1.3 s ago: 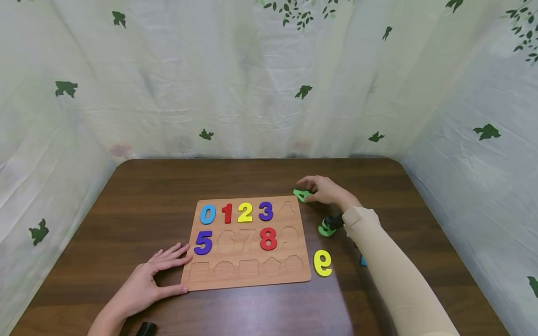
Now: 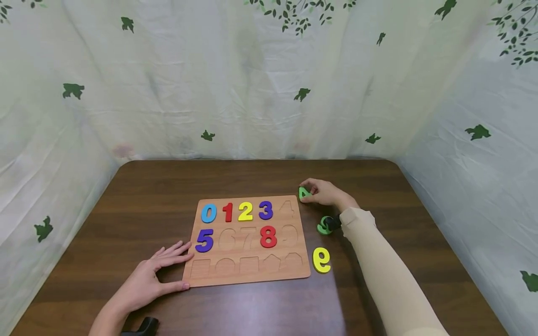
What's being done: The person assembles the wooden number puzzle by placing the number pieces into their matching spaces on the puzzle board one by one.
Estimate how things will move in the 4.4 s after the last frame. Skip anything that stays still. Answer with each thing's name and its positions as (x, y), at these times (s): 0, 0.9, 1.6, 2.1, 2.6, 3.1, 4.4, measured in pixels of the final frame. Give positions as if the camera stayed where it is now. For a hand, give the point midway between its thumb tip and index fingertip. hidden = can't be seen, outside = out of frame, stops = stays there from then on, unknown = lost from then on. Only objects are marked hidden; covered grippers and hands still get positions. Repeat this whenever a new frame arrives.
green number 4 piece: (304, 193) (306, 195) (306, 194) (306, 194) (305, 195) (305, 193) (285, 207)
right hand: (293, 192) (299, 196) (299, 195) (298, 195) (298, 196) (297, 194) (278, 209)

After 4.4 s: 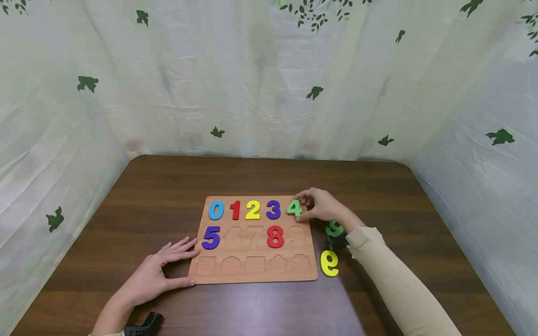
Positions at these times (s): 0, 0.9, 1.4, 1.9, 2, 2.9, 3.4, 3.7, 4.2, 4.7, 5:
right hand: (286, 209) (287, 210) (287, 210) (287, 209) (287, 209) (305, 212) (320, 225) (325, 240) (319, 263) (320, 262) (331, 241)

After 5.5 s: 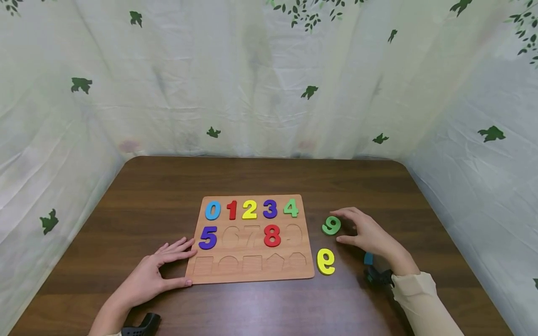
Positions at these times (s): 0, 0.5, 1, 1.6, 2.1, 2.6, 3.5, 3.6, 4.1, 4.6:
green number 6 piece: (331, 225) (331, 226) (330, 228) (333, 228) (335, 229) (331, 230) (331, 231) (331, 230) (329, 226) (313, 218)
right hand: (326, 226) (323, 226) (323, 229) (326, 229) (330, 232) (325, 231) (322, 231) (322, 232) (321, 227) (306, 219)

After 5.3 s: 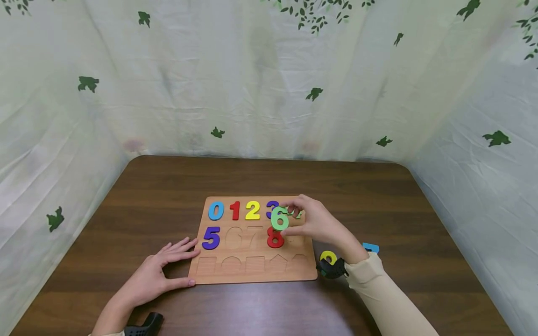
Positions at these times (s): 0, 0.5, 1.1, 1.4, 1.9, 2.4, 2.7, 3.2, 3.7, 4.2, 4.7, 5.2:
green number 6 piece: (280, 218) (260, 221) (245, 230) (243, 232) (238, 236) (234, 237) stops
right hand: (272, 221) (254, 224) (238, 232) (236, 234) (231, 238) (226, 240) (226, 240) (226, 239) (227, 238) (242, 223) (268, 219) (297, 221)

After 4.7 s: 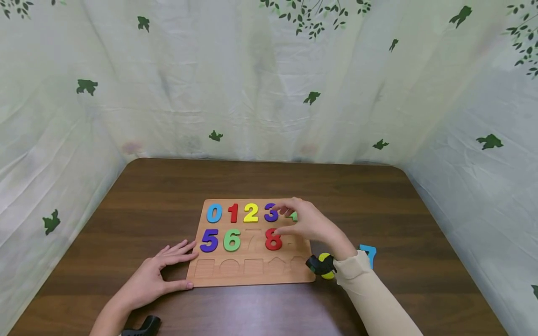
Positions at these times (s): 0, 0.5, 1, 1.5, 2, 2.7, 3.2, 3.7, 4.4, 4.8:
blue number 7 piece: (370, 255) (370, 255) (370, 255) (370, 255) (370, 255) (369, 256) (370, 253) (371, 252) (369, 251) (357, 239)
right hand: (266, 221) (295, 223) (321, 219) (343, 225) (353, 237) (358, 250) (357, 252) (358, 254) (358, 255) (346, 243)

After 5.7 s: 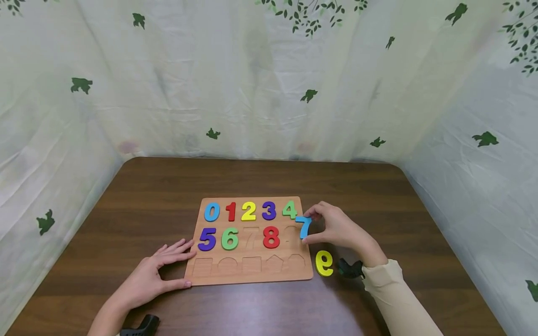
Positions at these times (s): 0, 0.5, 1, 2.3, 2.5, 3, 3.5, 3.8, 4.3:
blue number 7 piece: (304, 227) (281, 228) (269, 230) (254, 235) stops
right hand: (295, 230) (271, 233) (260, 234) (245, 238) (244, 238) (242, 239) stops

